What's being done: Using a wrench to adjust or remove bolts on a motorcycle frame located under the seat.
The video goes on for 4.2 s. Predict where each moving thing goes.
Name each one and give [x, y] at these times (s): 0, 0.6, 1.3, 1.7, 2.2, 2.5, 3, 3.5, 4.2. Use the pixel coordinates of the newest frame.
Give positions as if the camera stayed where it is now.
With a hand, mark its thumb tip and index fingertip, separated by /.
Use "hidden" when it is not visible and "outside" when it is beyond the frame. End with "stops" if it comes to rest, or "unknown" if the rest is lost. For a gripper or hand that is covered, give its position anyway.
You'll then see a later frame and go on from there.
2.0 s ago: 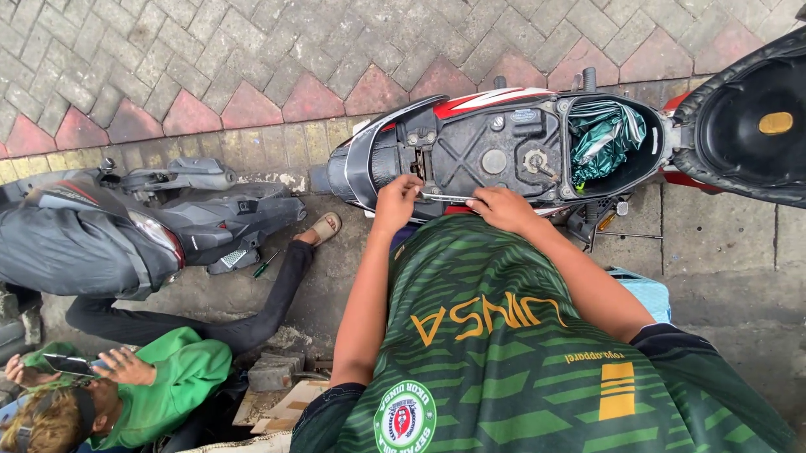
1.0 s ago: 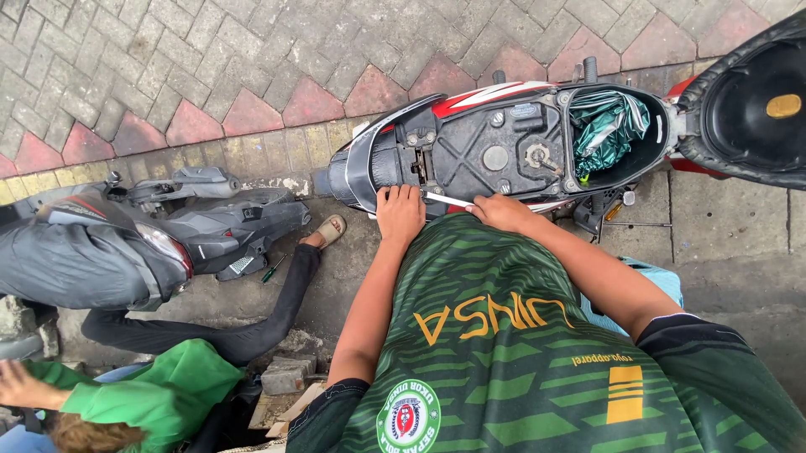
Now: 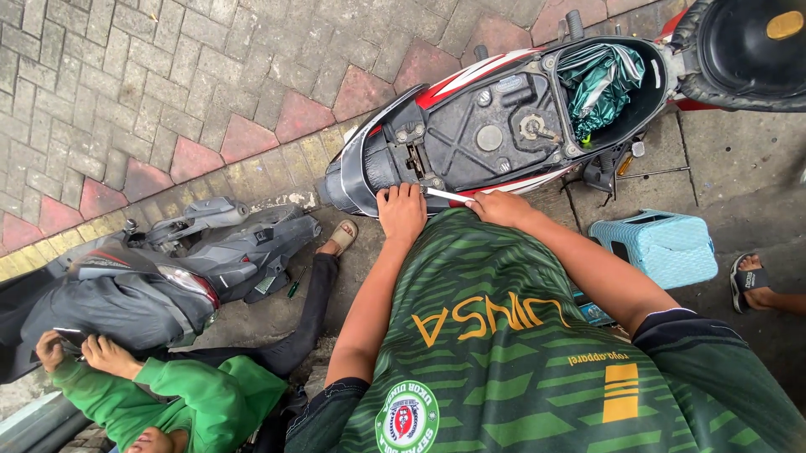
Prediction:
silver ring wrench: [463, 199] [463, 204] [464, 194] [465, 181] [447, 144] [451, 151] [453, 152] [477, 158] [473, 164]
right hand: [466, 203]/[478, 209] [463, 208]/[473, 213] [465, 197]/[479, 205] [466, 183]/[484, 187] [450, 151]/[459, 135] [445, 163]/[454, 151] [448, 156]/[459, 151] [471, 161]/[475, 165] [468, 167]/[471, 172]

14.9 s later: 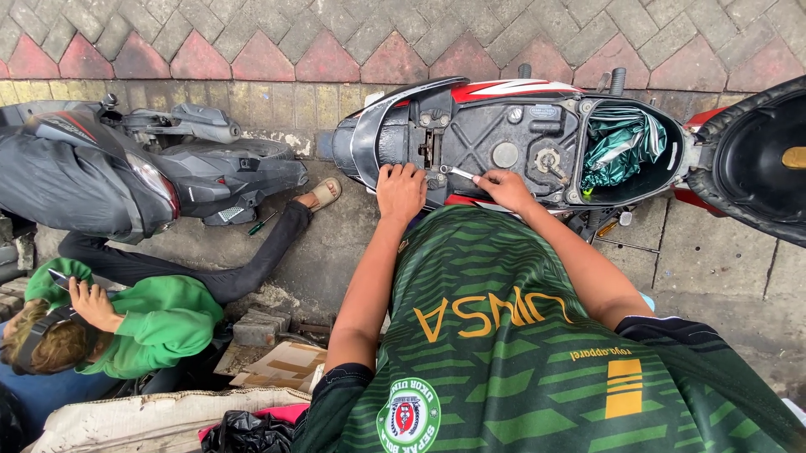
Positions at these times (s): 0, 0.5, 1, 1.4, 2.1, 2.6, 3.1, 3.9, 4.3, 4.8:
silver ring wrench: [480, 180] [480, 179] [479, 179] [479, 179] [475, 192] [472, 185] [448, 168] [442, 170] [441, 169] [453, 199]
right hand: [474, 181]/[477, 187] [475, 180]/[479, 186] [474, 180]/[479, 186] [473, 177]/[477, 183] [472, 190]/[475, 195] [461, 189]/[470, 192] [438, 176]/[445, 180] [439, 180]/[445, 180] [439, 180]/[447, 177] [453, 202]/[454, 202]

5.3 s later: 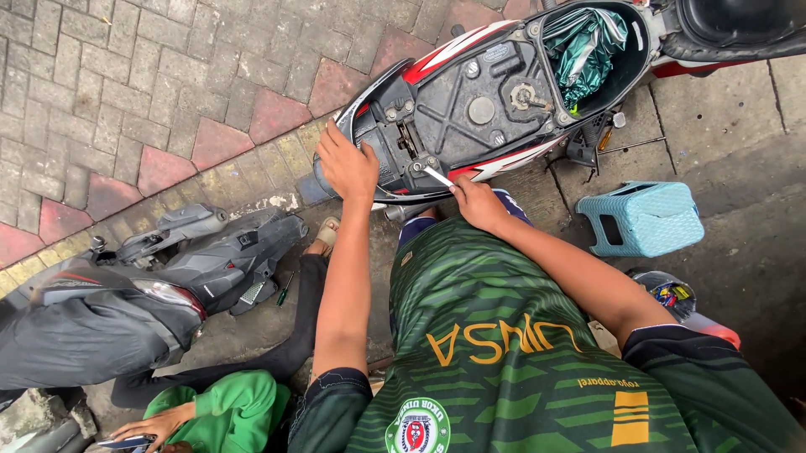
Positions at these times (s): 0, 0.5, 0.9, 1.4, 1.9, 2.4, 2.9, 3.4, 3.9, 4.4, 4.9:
silver ring wrench: [450, 185] [446, 183] [448, 182] [446, 185] [459, 161] [464, 142] [451, 186] [454, 201] [452, 200] [475, 150] [486, 171]
right hand: [454, 190]/[455, 188] [450, 190]/[454, 190] [452, 189]/[455, 191] [450, 195]/[455, 196] [457, 161]/[459, 160] [420, 165]/[430, 163] [423, 163]/[433, 164] [419, 168]/[433, 172] [422, 172]/[432, 171] [428, 158]/[437, 159] [442, 160]/[450, 165]

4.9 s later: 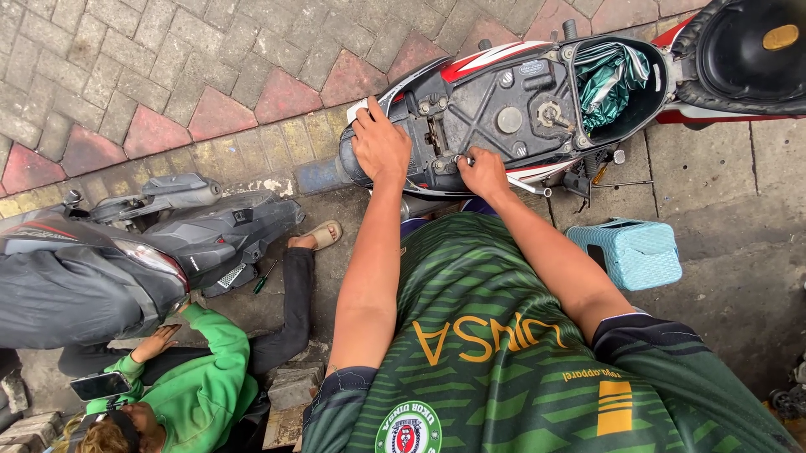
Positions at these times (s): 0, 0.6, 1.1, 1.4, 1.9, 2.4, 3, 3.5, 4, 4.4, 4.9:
silver ring wrench: [504, 177] [510, 160] [483, 101] [459, 96] [469, 98] [482, 146] [497, 197] [496, 201] [494, 204] [491, 204] hidden
right hand: [463, 160]/[469, 167] [458, 158]/[468, 159] [455, 155]/[460, 149] [452, 155]/[457, 151] [458, 150]/[459, 150] [464, 137]/[472, 140] [460, 154]/[467, 169] [458, 157]/[468, 162] [460, 155]/[464, 167] [458, 159]/[461, 171] [458, 158]/[462, 164]

